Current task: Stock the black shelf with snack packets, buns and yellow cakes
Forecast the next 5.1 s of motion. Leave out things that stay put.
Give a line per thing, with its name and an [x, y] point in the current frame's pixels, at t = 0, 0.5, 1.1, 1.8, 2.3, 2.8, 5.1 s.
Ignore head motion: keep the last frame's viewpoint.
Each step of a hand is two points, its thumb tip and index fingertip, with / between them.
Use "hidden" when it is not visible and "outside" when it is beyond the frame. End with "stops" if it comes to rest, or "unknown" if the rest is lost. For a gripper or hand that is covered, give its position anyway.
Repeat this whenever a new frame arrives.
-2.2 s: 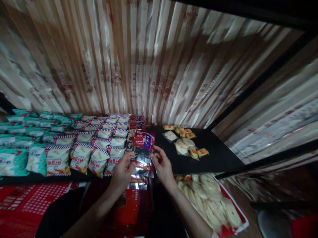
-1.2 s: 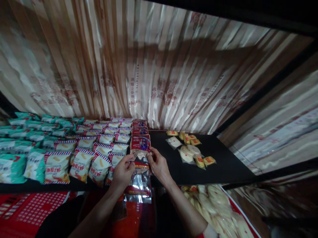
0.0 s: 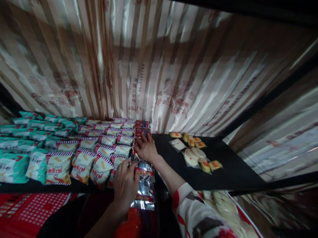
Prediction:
left hand: [135, 170]/[137, 163] [141, 163]/[144, 160] [144, 156]/[144, 153] [150, 158]/[144, 147] [149, 158]/[145, 145] [152, 163]/[146, 146] [150, 156]/[145, 145]

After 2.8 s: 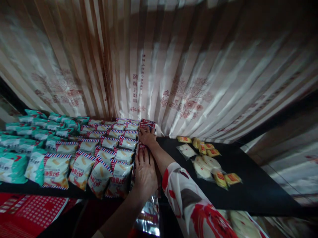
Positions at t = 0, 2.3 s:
left hand: [157, 173]/[150, 152] [154, 165]/[149, 151]
right hand: [139, 133]/[140, 129] [164, 148]/[160, 147]

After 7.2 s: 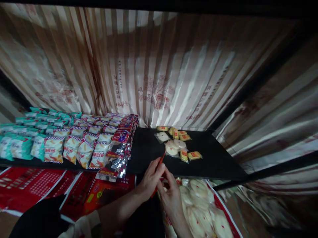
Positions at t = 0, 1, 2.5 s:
orange spicy strip packet: [160, 171] [148, 140] [145, 131]
right hand: [158, 178]/[160, 165] [153, 138]/[155, 133] [149, 133]/[148, 130]

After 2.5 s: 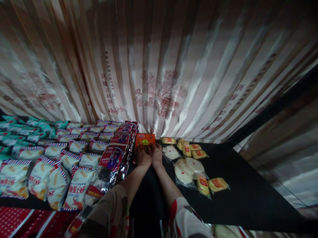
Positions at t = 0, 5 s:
right hand: [150, 148]/[149, 144] outside

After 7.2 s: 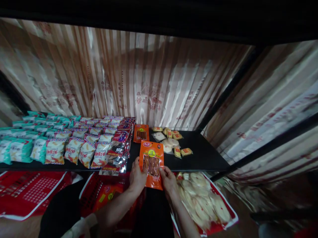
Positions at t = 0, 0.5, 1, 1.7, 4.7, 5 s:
orange spicy strip packet: [152, 165] [147, 139] [142, 135] stops
left hand: [143, 169]/[139, 159] [149, 150]/[145, 142] [145, 142]/[145, 140] [144, 142]/[145, 141] unknown
right hand: [159, 168]/[157, 169] [153, 140]/[151, 141] [149, 138]/[148, 139] [149, 137]/[148, 136] unknown

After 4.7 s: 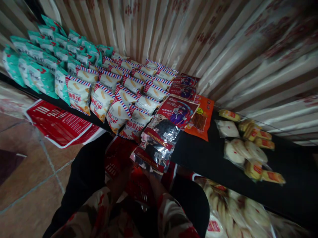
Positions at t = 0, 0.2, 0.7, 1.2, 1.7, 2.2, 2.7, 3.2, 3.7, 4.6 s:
orange spicy strip packet: hidden hidden [139, 163] [165, 217] [210, 226] [216, 151] [206, 127] [206, 121] stops

